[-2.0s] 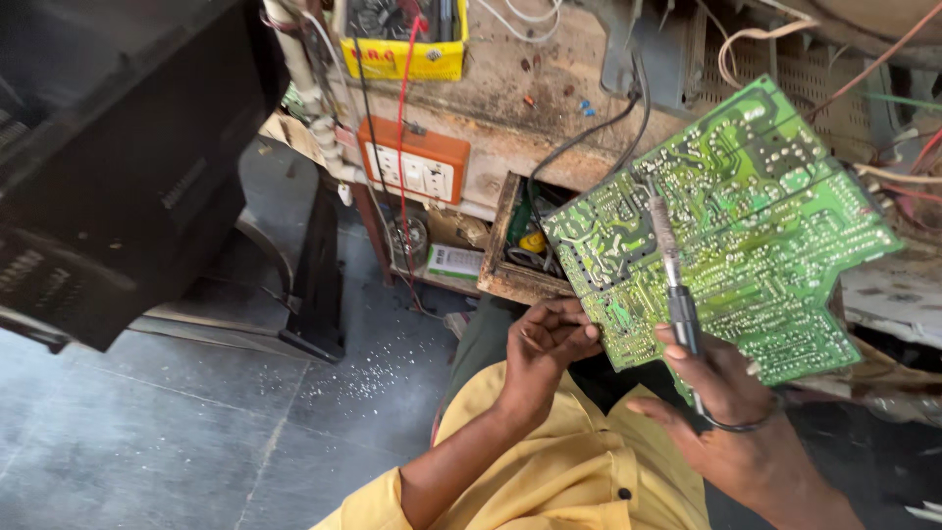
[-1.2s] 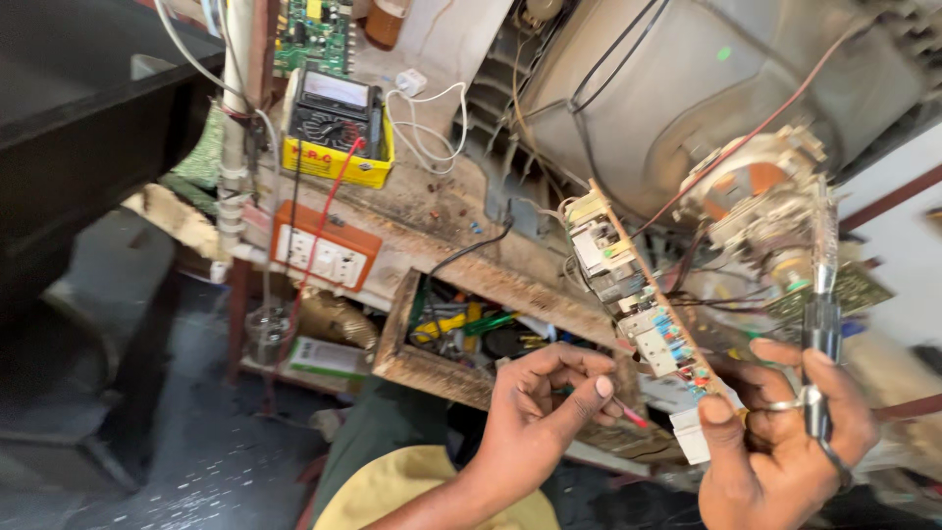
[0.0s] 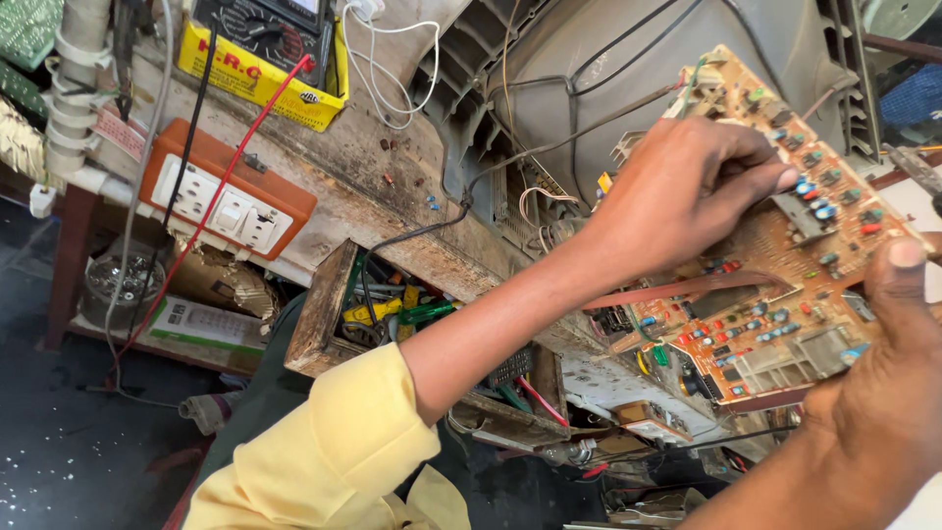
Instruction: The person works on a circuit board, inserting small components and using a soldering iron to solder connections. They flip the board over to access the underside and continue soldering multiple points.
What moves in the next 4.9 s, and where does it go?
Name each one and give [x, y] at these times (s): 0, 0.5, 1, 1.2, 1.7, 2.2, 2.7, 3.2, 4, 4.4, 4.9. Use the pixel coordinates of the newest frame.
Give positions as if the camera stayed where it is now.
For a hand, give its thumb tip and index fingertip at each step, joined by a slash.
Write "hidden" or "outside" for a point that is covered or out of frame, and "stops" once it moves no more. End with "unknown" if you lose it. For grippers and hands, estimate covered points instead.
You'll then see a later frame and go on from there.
large green and brown circuit board: [773, 250] [776, 233] [613, 256] [559, 293] [513, 299] [501, 298] [500, 301] [498, 299] [495, 297] stops
black-handled soldering iron: [924, 177] [773, 268] [670, 330] [637, 349] [521, 352] [546, 419] [526, 402] [523, 394] [519, 395] stops
left hand: [786, 175]/[765, 177] [768, 255]/[761, 278] [598, 327]/[617, 322] [499, 334]/[532, 341] [403, 354]/[441, 347] [392, 353]/[426, 349] [391, 351]/[422, 352] [388, 349]/[421, 351] stops
right hand: [893, 247]/[880, 226] [898, 261]/[867, 231] [648, 359]/[672, 331] [539, 399]/[607, 376] [471, 420]/[515, 393] [576, 415]/[545, 444] [574, 419]/[560, 408] [567, 412]/[554, 406] [555, 413]/[548, 402] [555, 415]/[545, 405] [551, 414]/[541, 407]

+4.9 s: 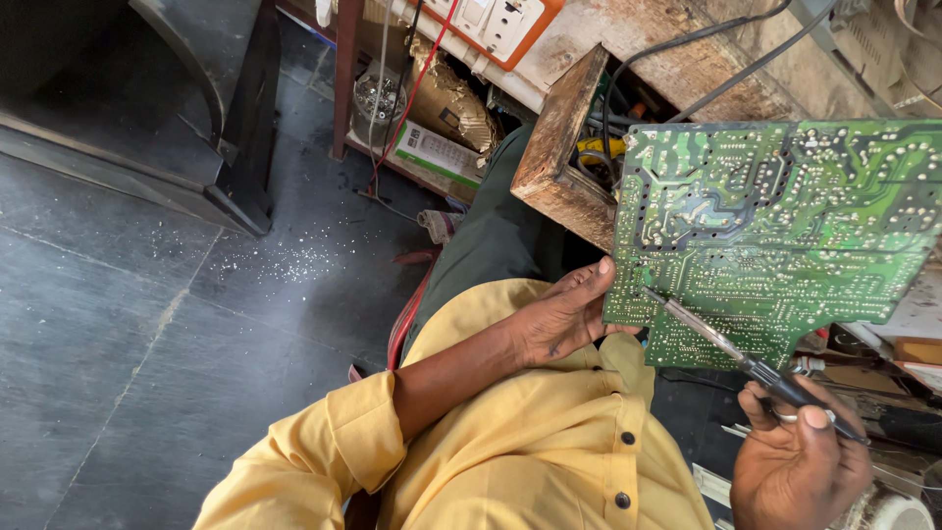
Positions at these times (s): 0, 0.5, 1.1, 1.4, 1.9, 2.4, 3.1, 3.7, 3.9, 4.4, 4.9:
right hand: [808, 413]/[793, 398] [817, 412]/[799, 392] [815, 416]/[794, 395] [821, 412]/[803, 393] [815, 404]/[793, 387] [819, 408]/[800, 392] [813, 416]/[799, 399] [821, 419]/[806, 404] [823, 421]/[809, 408] [813, 436]/[824, 406] [795, 426]/[808, 395]

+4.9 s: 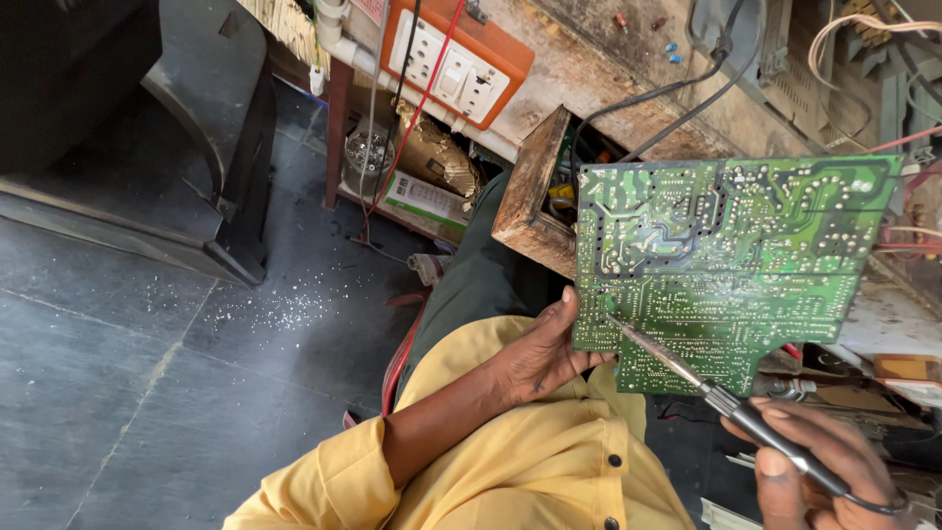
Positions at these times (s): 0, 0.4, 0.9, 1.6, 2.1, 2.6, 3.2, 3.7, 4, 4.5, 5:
large green and brown circuit board: [721, 269] [724, 271] [692, 282] [641, 289] [615, 287] [700, 288] [724, 277] [722, 270] [725, 267] [715, 260] [712, 256]
black-handled soldering iron: [724, 402] [726, 405] [780, 416] [919, 416] outside [917, 442] [697, 421] [703, 418] [711, 412] [733, 375] [727, 376]
left hand: [567, 291]/[612, 303] [571, 291]/[616, 299] [558, 303]/[604, 308] [526, 298]/[572, 310] [510, 298]/[552, 308] [548, 303]/[605, 313] [566, 289]/[621, 296] [561, 285]/[618, 293] [563, 284]/[616, 291] [558, 280]/[611, 285] [559, 278]/[611, 284]
right hand: [765, 445]/[776, 415] [769, 452]/[776, 420] [865, 456]/[836, 428] outside/[933, 445] outside [866, 355]/[877, 354] [729, 469]/[751, 445] [729, 460]/[752, 457] [734, 458]/[752, 439] [787, 406]/[771, 397] [780, 412]/[760, 404]

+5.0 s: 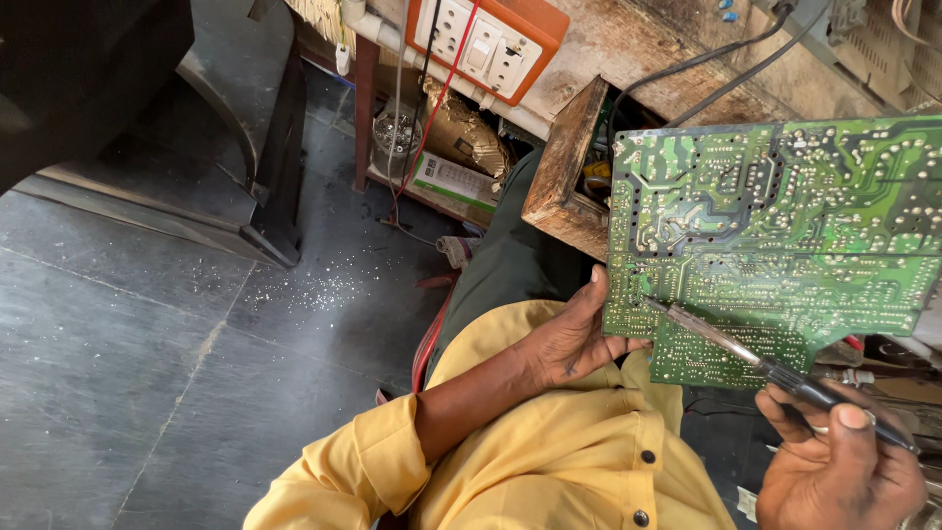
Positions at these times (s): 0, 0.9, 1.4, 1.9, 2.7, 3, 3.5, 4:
black-handled soldering iron: [780, 375] [754, 408] [772, 384] [768, 375] [750, 396] [764, 390] [743, 406] [743, 416]
right hand: [840, 417]/[816, 408] [780, 472]/[807, 442] [833, 434]/[818, 421] [824, 414]/[805, 407] [806, 451]/[810, 432] [835, 434]/[816, 421] [784, 461]/[796, 437] [775, 465]/[798, 434]

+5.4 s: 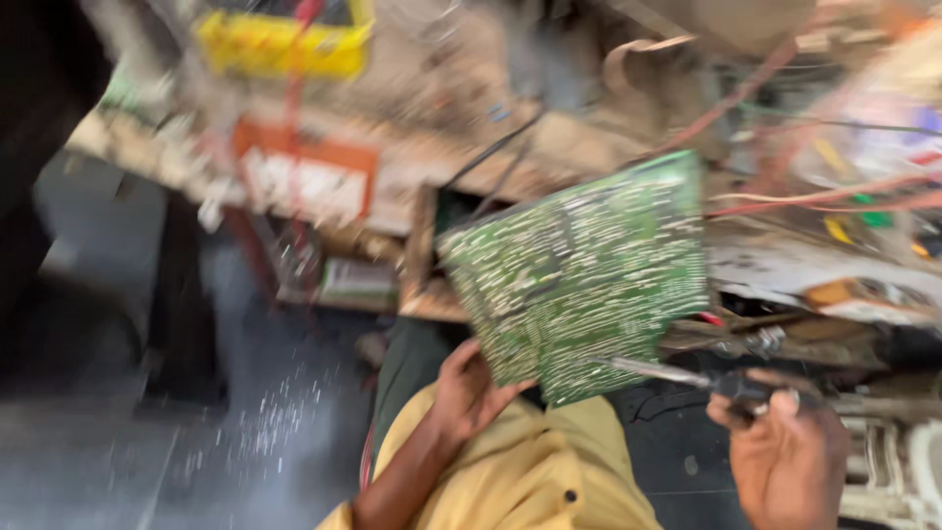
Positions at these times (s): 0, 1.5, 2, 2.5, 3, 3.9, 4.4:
large green and brown circuit board: [586, 280] [547, 295] [590, 261] [594, 257] [586, 260] stops
black-handled soldering iron: [724, 384] hidden [698, 377] [636, 370] [630, 371] [618, 403] [618, 410]
left hand: [480, 343]/[514, 329] [467, 368]/[492, 360] [485, 342]/[512, 314] [488, 340]/[513, 314] [484, 336]/[508, 311] stops
right hand: [787, 403]/[762, 387] [839, 302]/[842, 297] [729, 390]/[720, 381] [685, 388]/[672, 378] [678, 388]/[663, 381] [650, 438]/[664, 418] [643, 451]/[662, 423]

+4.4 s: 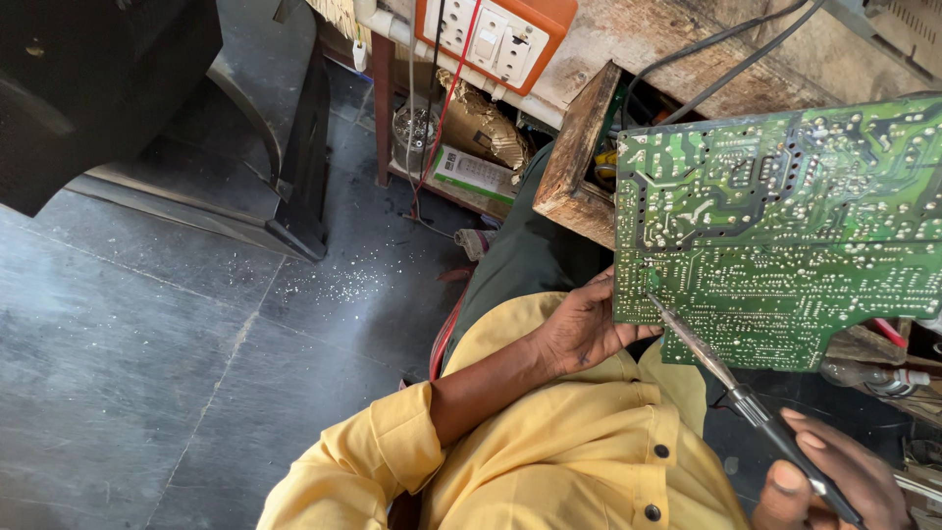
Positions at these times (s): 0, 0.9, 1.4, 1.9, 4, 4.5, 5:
large green and brown circuit board: [780, 236] [785, 234] [785, 230] [773, 241] [881, 264] stops
left hand: [622, 275]/[655, 258] [627, 278]/[657, 264] [633, 281]/[651, 265] [630, 286]/[647, 271] outside outside outside

